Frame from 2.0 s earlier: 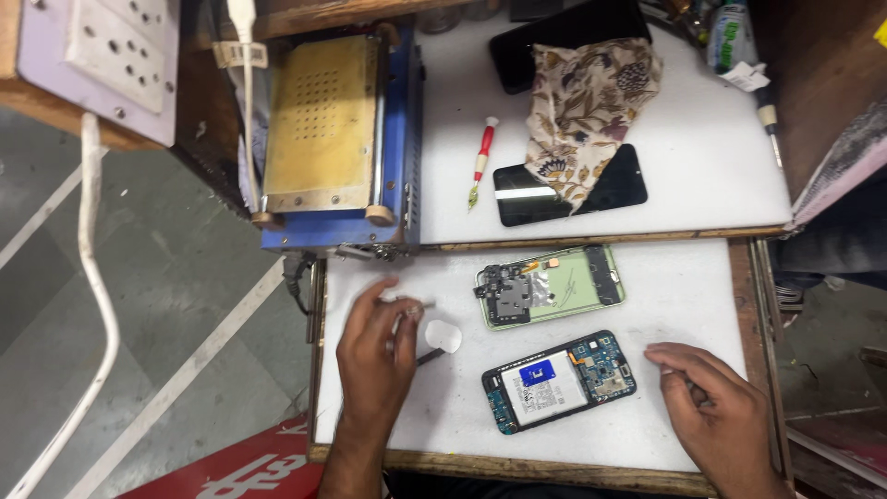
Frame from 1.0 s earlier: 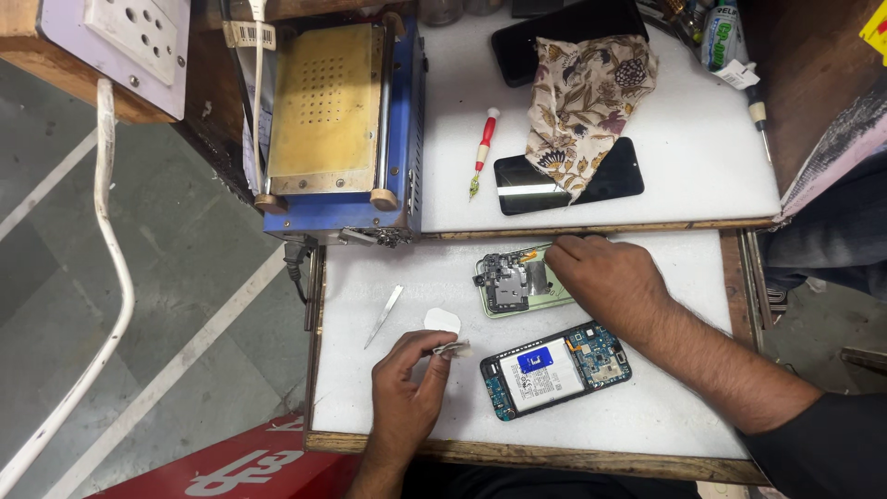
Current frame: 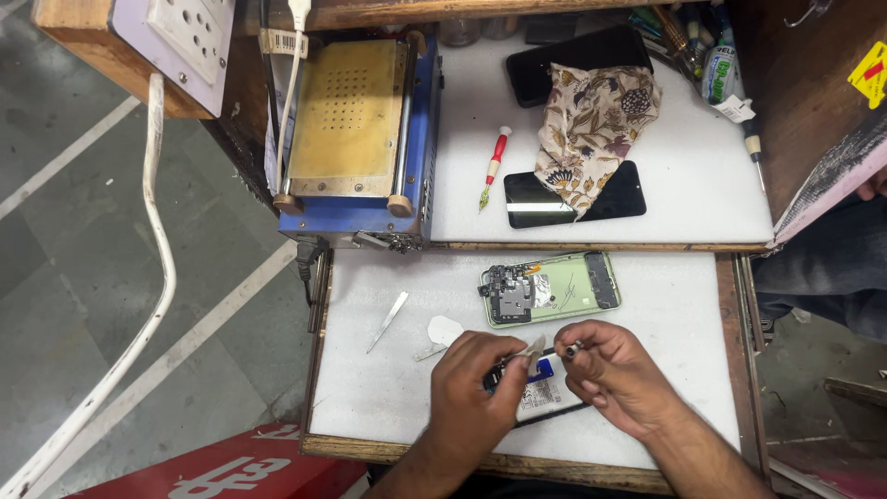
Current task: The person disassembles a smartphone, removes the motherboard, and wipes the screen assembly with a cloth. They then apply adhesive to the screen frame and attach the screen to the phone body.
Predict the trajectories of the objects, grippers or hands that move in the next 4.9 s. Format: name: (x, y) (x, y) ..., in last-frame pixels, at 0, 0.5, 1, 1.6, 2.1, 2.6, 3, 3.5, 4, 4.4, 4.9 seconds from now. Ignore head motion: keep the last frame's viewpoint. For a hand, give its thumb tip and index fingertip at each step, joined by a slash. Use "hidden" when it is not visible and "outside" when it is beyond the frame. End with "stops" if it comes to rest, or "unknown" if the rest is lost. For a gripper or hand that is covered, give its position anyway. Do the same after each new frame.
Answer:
small beige wiping cloth: (534, 352) (551, 332) (559, 336) (432, 317) (387, 318) stops
square camera module: (571, 349) (558, 344) (565, 348) (575, 341) (549, 420) (590, 346) (597, 353) (594, 351) stops
left hand: (520, 360)/(517, 349) (548, 365)/(558, 340) (556, 365)/(560, 341) (426, 324)/(427, 310) (541, 438)/(548, 410) (568, 360)/(579, 349) (579, 357)/(589, 340) (570, 360)/(586, 345) (549, 364)/(582, 342) (484, 300)/(490, 280) (533, 311)/(546, 298)
right hand: (580, 355)/(561, 348) (563, 351)/(553, 338) (569, 349)/(559, 337) (582, 348)/(572, 336) (550, 431)/(554, 413) (639, 390)/(633, 367) (609, 399)/(604, 368) (599, 402)/(601, 362) (591, 404)/(589, 362) (590, 400)/(591, 357) (621, 384)/(615, 363)

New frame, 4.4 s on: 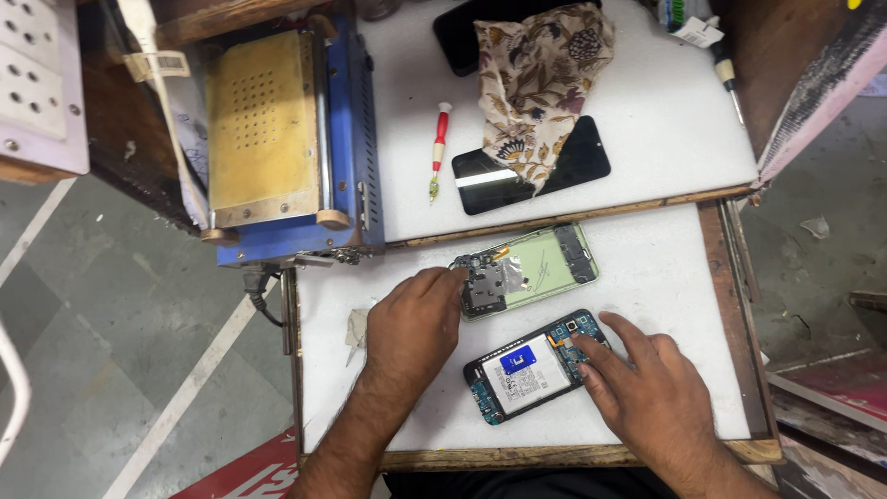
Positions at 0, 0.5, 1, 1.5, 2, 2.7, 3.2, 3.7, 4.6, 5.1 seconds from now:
left hand: (455, 294)/(459, 272) (511, 294)/(524, 278) (547, 341)/(548, 329) (537, 345)/(550, 328) (527, 344)/(550, 319) (539, 349)/(545, 328) (537, 363)/(548, 331) (534, 362)/(547, 332) (531, 357)/(548, 333) (536, 345)/(553, 322)
right hand: (583, 377)/(579, 333) (612, 357)/(604, 336) (609, 359)/(603, 339) (582, 378)/(574, 348) (586, 371)/(579, 345) (568, 386)/(559, 332) (567, 393)/(560, 338) (567, 391)/(562, 334) (596, 369)/(588, 338) (598, 377)/(588, 349)

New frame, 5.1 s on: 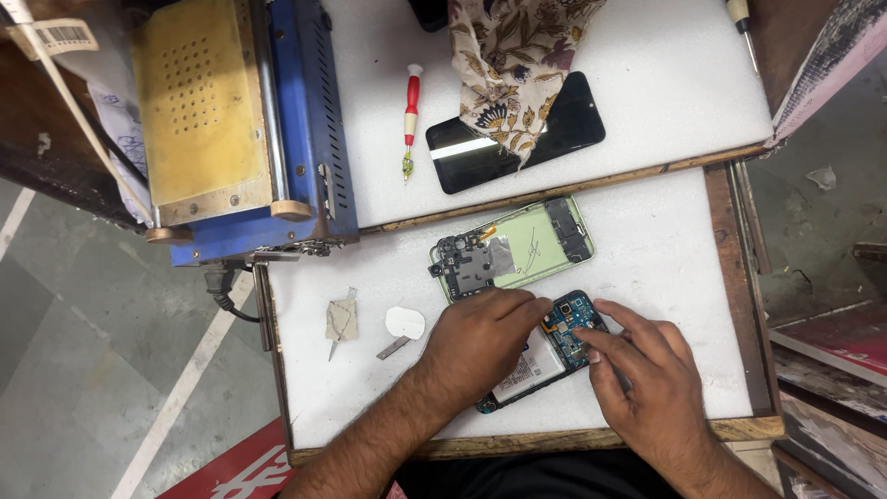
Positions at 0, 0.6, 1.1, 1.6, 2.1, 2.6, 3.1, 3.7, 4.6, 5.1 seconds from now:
tiny black camera sensor: (547, 317) hidden hidden (491, 315) stops
black motherboard cover with foil: (466, 263) (466, 263) (466, 263) (470, 265) (445, 260) (370, 293) (361, 288) stops
black triple camera lens bracket: hidden hidden hidden hidden hidden (447, 258) (447, 258) (423, 259) (385, 279) (385, 279)
black speaker cover strip: (568, 230) (568, 230) (568, 230) (568, 230) (568, 230) (568, 230) (568, 230) (568, 230) (581, 226) (631, 223)
left hand: (528, 328)/(546, 304) (534, 327)/(533, 312) (496, 330)/(499, 314) (464, 295)/(448, 257) (431, 279)/(422, 262) (354, 292)/(332, 261) (427, 270)/(420, 265) (417, 280)/(404, 270) (383, 295)/(372, 283) (447, 294)/(443, 280)
right hand: (594, 358)/(583, 330) (594, 359)/(585, 332) (607, 357)/(595, 333) (612, 354)/(600, 332) (611, 352)/(599, 332) (613, 352)/(601, 334) (614, 349)/(603, 329) (621, 313)/(612, 286) (587, 250)/(594, 206) (649, 249)/(657, 218)

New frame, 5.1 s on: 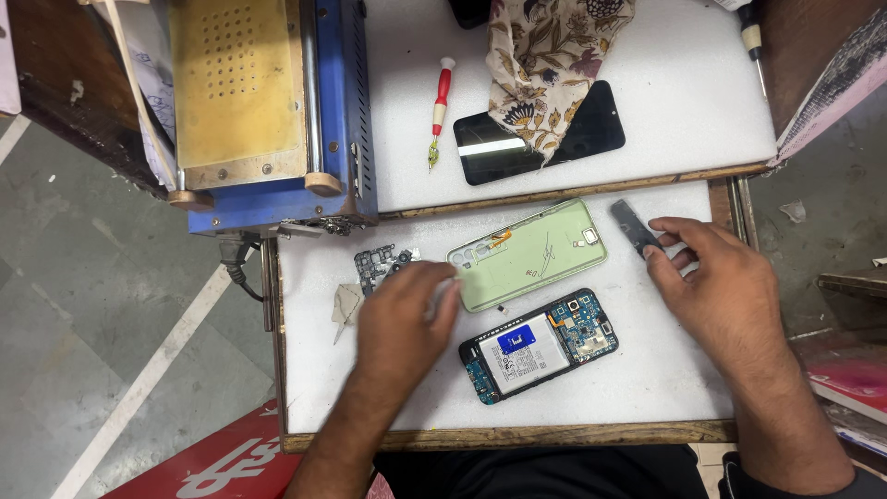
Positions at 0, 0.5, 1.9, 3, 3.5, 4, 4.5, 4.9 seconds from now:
tiny camera module with flex connector: (589, 237) hidden (530, 356) (581, 413) (573, 410) (582, 357) (589, 306) (588, 305)
left hand: (458, 284)/(455, 271) (570, 255)/(571, 247) (528, 368)/(539, 338) (568, 424)/(574, 398) (557, 425)/(571, 402) (557, 347)/(568, 335) (566, 317)/(578, 301) (561, 316)/(579, 301)
right hand: (652, 256)/(661, 227) (679, 377)/(666, 354) (659, 433)/(653, 439) (578, 434)/(566, 411) (577, 424)/(565, 411) (608, 374)/(600, 351) (602, 351)/(599, 316) (595, 357)/(584, 310)

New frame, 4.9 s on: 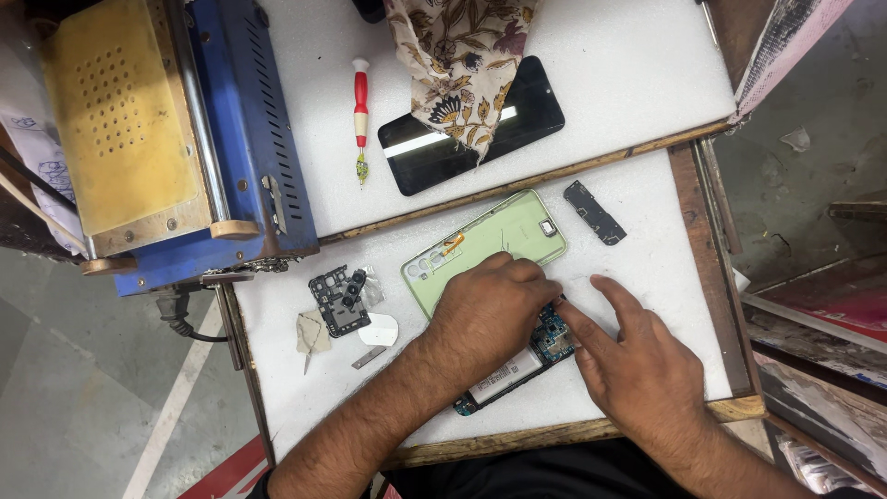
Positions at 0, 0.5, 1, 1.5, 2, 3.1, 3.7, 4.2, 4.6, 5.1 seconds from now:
left hand: (533, 311)/(551, 293) (515, 317)/(526, 293) (450, 327)/(462, 309) (463, 332)/(467, 312) (507, 327)/(516, 303) (514, 330)/(533, 308) (480, 324)/(496, 300) (475, 354)/(483, 324) (505, 344)/(522, 309) (506, 353)/(524, 324)
right hand: (577, 347)/(558, 300) (579, 344)/(565, 299) (593, 314)/(582, 292) (598, 321)/(582, 301) (579, 349)/(566, 323) (567, 357)/(539, 319) (559, 357)/(532, 315) (597, 336)/(575, 307) (610, 323)/(590, 304) (611, 316)/(592, 301)

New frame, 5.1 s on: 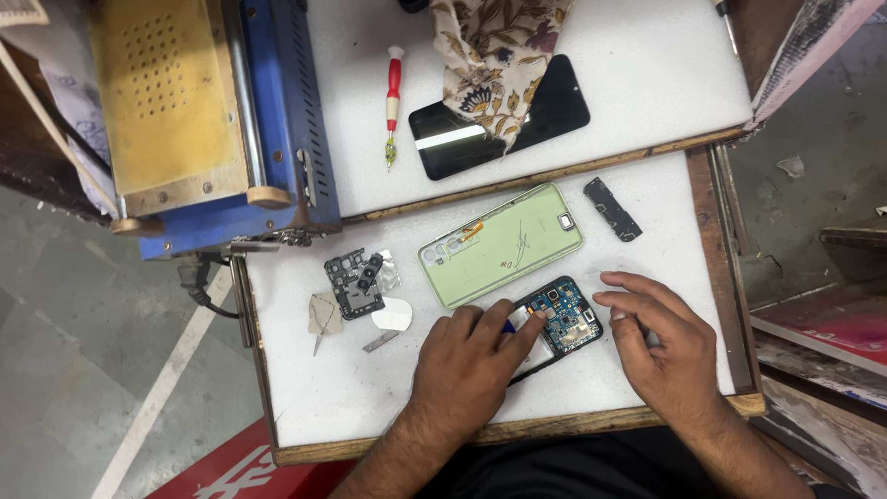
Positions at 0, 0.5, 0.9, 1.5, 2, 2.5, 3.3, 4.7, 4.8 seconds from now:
left hand: (516, 343)/(537, 314) (523, 339)/(534, 314) (513, 342)/(535, 310) (515, 343)/(531, 312) (525, 351)/(537, 315) outside (347, 309)/(333, 289) (382, 345)/(372, 336) (377, 346)/(371, 343)

